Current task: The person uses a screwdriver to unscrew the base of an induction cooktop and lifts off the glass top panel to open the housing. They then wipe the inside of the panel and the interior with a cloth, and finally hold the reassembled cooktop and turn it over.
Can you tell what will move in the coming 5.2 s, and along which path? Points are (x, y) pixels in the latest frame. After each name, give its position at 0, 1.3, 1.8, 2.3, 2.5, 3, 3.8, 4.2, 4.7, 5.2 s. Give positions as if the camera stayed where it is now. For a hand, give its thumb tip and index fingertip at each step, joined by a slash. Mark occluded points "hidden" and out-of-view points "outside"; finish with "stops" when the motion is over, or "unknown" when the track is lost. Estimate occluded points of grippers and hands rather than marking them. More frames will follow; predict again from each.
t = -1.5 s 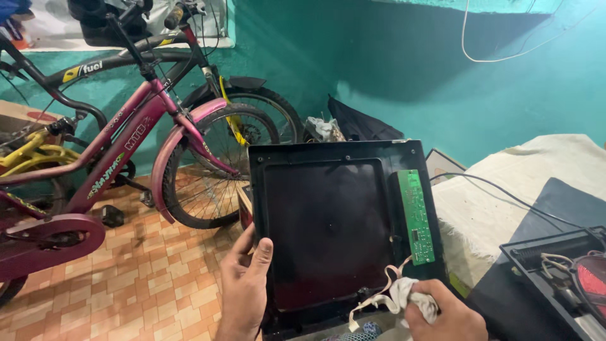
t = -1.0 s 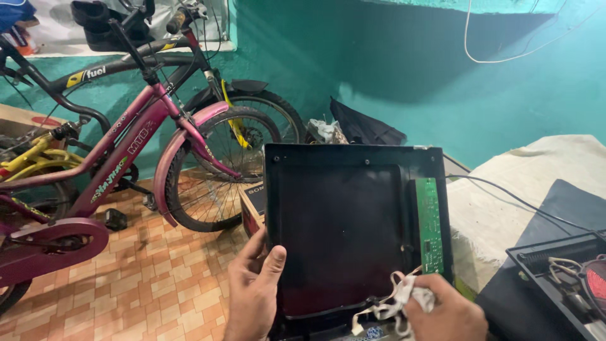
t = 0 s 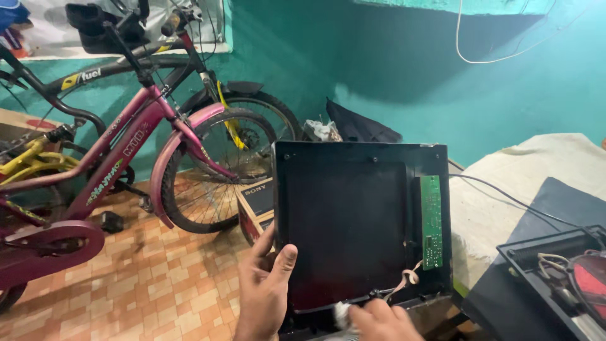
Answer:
black glass cooktop top panel: (363, 232) (373, 230) (377, 230) (374, 230) (375, 221) (376, 218) (347, 221) (351, 216) (334, 201) (327, 219)
off-white wiping cloth: (343, 317) hidden (323, 336) (326, 332) (330, 330) (339, 326) (354, 314) (369, 285) (391, 243) (418, 190)
left hand: (294, 244)/(290, 216) (312, 243)/(303, 216) (321, 251)/(306, 223) (318, 255)/(306, 227) (318, 250)/(305, 226) (319, 249)/(306, 223) (281, 241)/(271, 219) (264, 238)/(257, 212) (247, 215)/(249, 217) (271, 214)/(265, 215)
right hand: (354, 331)/(343, 309) (312, 327)/(319, 324) (315, 327)/(338, 326) (322, 320)/(335, 312) (323, 321)/(335, 302) (341, 329)/(340, 303) (368, 288)/(368, 294) (347, 269)/(345, 277) (343, 260)/(340, 264) (450, 167)/(436, 160)

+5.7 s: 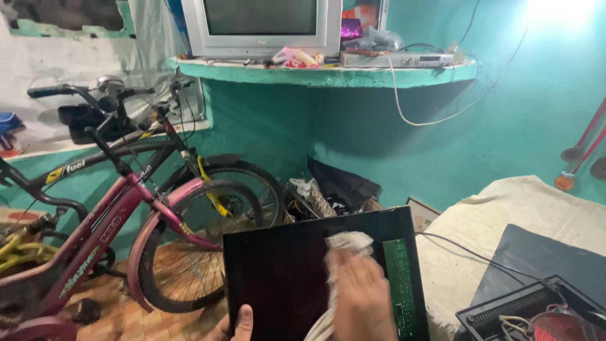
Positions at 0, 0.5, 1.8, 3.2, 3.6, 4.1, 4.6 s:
black glass cooktop top panel: (311, 286) (311, 290) (321, 293) (332, 300) (320, 292) (334, 273) (316, 283)
off-white wiping cloth: (343, 258) (374, 290) (385, 285) (415, 326) (412, 330) (363, 323) (377, 315)
left hand: (247, 288)/(243, 291) (239, 286)/(238, 291) (260, 294)/(258, 296) (250, 313)/(249, 311) (243, 301)/(247, 302) (251, 289)/(258, 299) (235, 296)/(241, 308)
right hand: (333, 286)/(333, 257) (389, 285)/(387, 260) (383, 250)/(389, 242) (445, 282)/(444, 261) (441, 291)/(428, 284) (307, 322)/(310, 295) (370, 340)/(368, 313)

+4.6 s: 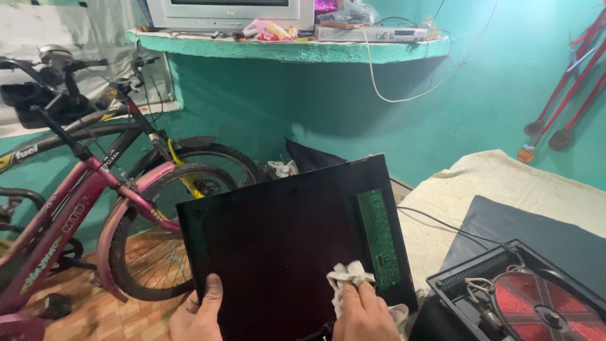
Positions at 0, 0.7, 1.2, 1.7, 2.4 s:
black glass cooktop top panel: (295, 260) (319, 245) (336, 191) (511, 180) outside
off-white wiping cloth: (355, 287) (370, 272) hidden hidden outside
left hand: (213, 278)/(221, 289) (244, 248)/(250, 269) (252, 208)/(268, 213) (403, 181)/(411, 192) (491, 172)/(493, 177)
right hand: (348, 311)/(346, 285) (401, 222)/(388, 195) unknown

